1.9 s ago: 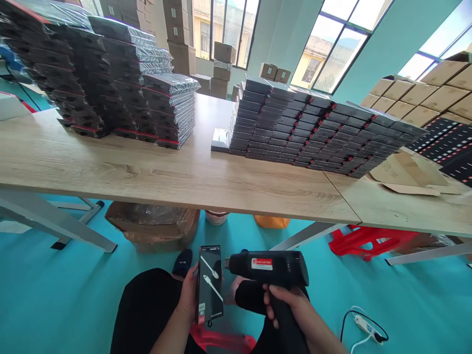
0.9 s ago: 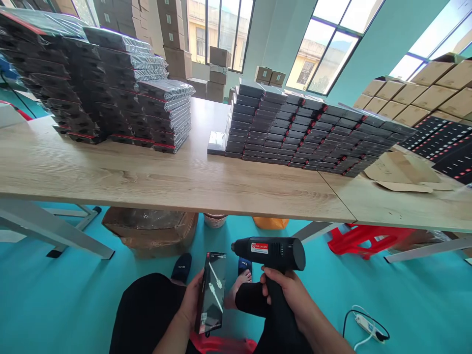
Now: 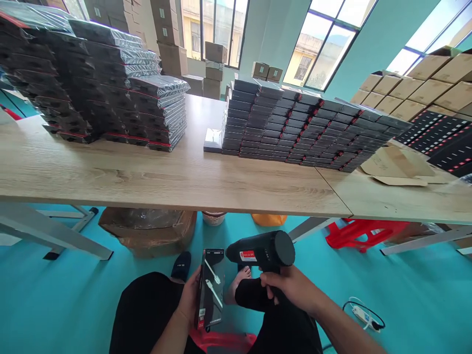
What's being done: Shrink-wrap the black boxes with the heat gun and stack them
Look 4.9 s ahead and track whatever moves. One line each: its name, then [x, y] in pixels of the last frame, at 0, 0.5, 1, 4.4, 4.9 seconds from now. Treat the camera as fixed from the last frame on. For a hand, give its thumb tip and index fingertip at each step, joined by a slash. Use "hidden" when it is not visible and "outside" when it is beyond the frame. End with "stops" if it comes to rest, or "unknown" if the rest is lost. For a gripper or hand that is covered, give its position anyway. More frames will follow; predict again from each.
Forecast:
black heat gun: [263, 253] [257, 303] [268, 287] [269, 297] [266, 266]
black cable box in shrink film: [212, 288] [209, 289] [204, 276] [204, 281] [211, 293]
left hand: [206, 266]/[215, 266] [206, 265]/[216, 263] [191, 264]/[195, 264] [200, 279]/[199, 277] [210, 277]/[209, 280]
right hand: [261, 283]/[263, 293] [271, 332]/[270, 330] [262, 315]/[260, 324] [269, 319]/[260, 315] [262, 286]/[258, 286]

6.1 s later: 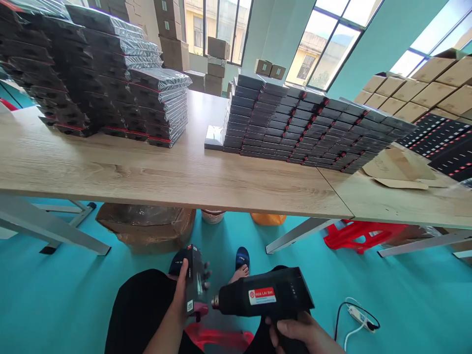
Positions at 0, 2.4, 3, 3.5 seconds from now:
black heat gun: [268, 297] [254, 300] [264, 284] [268, 286]
black cable box in shrink film: [195, 280] [206, 283] [202, 274] [198, 269]
left hand: [193, 258]/[204, 259] [201, 267]/[200, 263] [190, 262]/[194, 262] [189, 264]/[192, 258]
right hand: [278, 318]/[269, 321] [268, 335]/[267, 333] [255, 309]/[249, 308] [268, 305]/[260, 303]

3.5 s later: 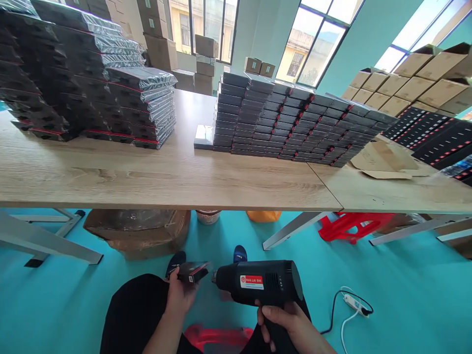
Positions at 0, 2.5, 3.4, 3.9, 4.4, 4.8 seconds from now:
black heat gun: [263, 283] [271, 267] [267, 261] [279, 264] [252, 271] [266, 257]
black cable box in shrink film: [193, 272] [211, 277] [208, 271] [210, 270] [205, 274] [210, 270]
left hand: [184, 268]/[187, 262] [204, 282]/[202, 269] [200, 281]/[205, 268] stops
right hand: [262, 302]/[255, 301] [269, 284]/[262, 286] [266, 274]/[262, 281] [279, 274]/[274, 282] [250, 293]/[248, 293] [258, 275]/[260, 287]

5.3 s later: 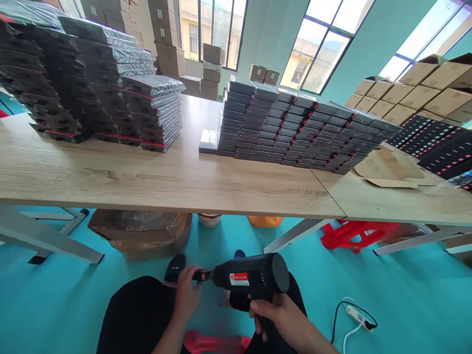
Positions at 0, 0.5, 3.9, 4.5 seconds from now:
black heat gun: [254, 276] [262, 268] [258, 279] [250, 261]
black cable box in shrink film: [202, 275] [209, 274] hidden [202, 297]
right hand: [249, 299]/[246, 298] [255, 291]/[255, 294] [253, 305]/[251, 302] [251, 284]/[253, 292]

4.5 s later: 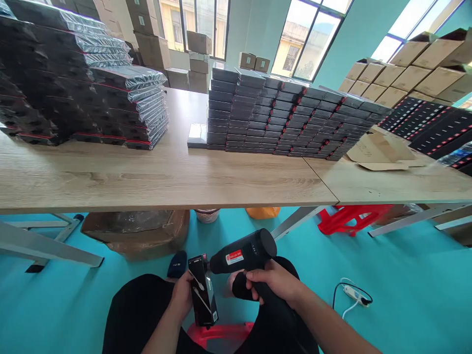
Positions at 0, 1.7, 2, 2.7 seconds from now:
black heat gun: [245, 254] [238, 249] [262, 275] [259, 290]
left hand: [200, 273]/[198, 275] [196, 267]/[205, 264] unknown
right hand: [246, 275]/[249, 283] [239, 275]/[241, 280] [262, 300]/[262, 305] [267, 311]/[261, 310]

